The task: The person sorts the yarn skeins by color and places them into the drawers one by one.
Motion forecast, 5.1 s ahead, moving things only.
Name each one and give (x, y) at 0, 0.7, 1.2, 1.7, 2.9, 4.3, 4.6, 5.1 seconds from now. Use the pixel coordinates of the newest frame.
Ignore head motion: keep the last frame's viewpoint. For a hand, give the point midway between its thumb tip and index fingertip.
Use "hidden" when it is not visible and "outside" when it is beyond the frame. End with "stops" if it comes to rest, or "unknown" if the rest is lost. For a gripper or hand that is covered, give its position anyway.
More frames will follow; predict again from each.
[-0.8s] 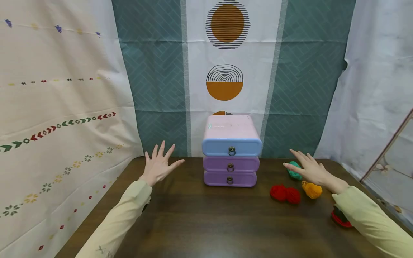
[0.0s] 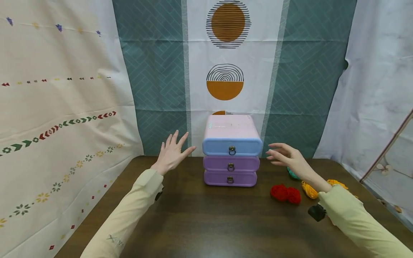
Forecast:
left hand: (189, 140) (199, 132) (204, 129) (207, 129) stops
right hand: (270, 150) (246, 150) (239, 153) (236, 154) (233, 152) (233, 155) (233, 156) (234, 158)

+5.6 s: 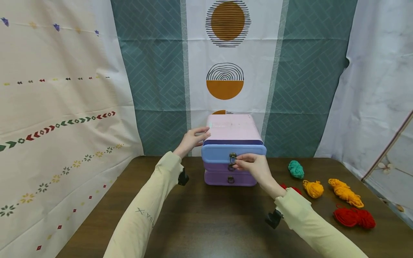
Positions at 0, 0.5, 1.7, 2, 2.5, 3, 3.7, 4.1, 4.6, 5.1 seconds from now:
right hand: (234, 160) (235, 162) (235, 165) (236, 166) (247, 161) (268, 150) (287, 147) (293, 153) (296, 158) (296, 165)

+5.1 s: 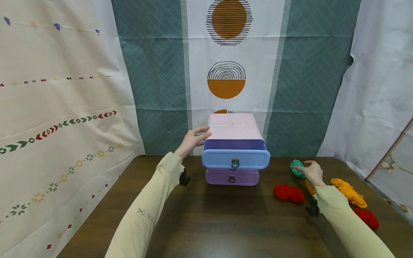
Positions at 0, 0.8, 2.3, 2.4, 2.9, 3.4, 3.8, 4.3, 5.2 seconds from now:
teal yarn skein: (297, 168) (297, 170) (296, 159) (295, 157) (290, 146) (283, 135) (278, 130) (262, 130) (239, 139)
right hand: (298, 165) (298, 170) (298, 159) (298, 157) (295, 146) (289, 135) (283, 130) (269, 130) (243, 137)

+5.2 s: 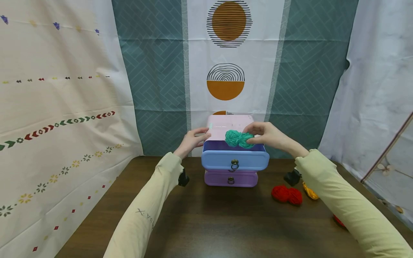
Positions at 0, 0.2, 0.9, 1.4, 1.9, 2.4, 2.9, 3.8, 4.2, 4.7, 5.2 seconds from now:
teal yarn skein: (239, 139) (238, 140) (240, 150) (240, 150) (240, 150) (240, 150) (240, 150) (240, 150) (240, 150) (240, 150) hidden
right hand: (243, 138) (242, 139) (243, 135) (246, 131) (246, 147) (246, 159) (243, 166) (236, 170) (235, 170) (235, 168) (234, 165)

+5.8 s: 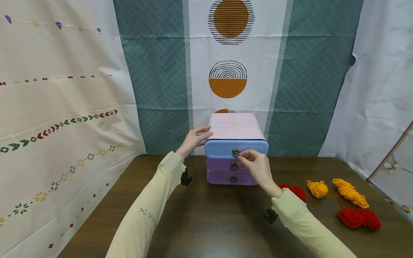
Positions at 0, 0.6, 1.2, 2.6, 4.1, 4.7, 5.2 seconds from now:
right hand: (236, 157) (236, 155) (236, 153) (237, 164) (234, 169) stops

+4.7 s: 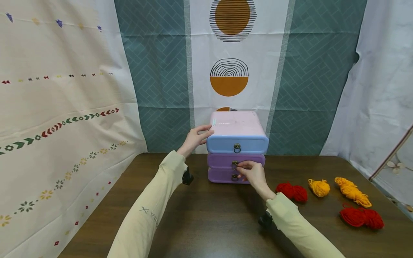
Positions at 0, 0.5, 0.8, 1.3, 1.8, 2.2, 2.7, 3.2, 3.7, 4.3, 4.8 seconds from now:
purple drawer: (236, 161) (235, 162) (236, 163) (237, 165) (238, 168) (238, 169) (238, 172) (239, 173) stops
right hand: (235, 167) (235, 169) (236, 170) (237, 172) (238, 174) (238, 176) (238, 180) (238, 181) (240, 181) (241, 182) (245, 180)

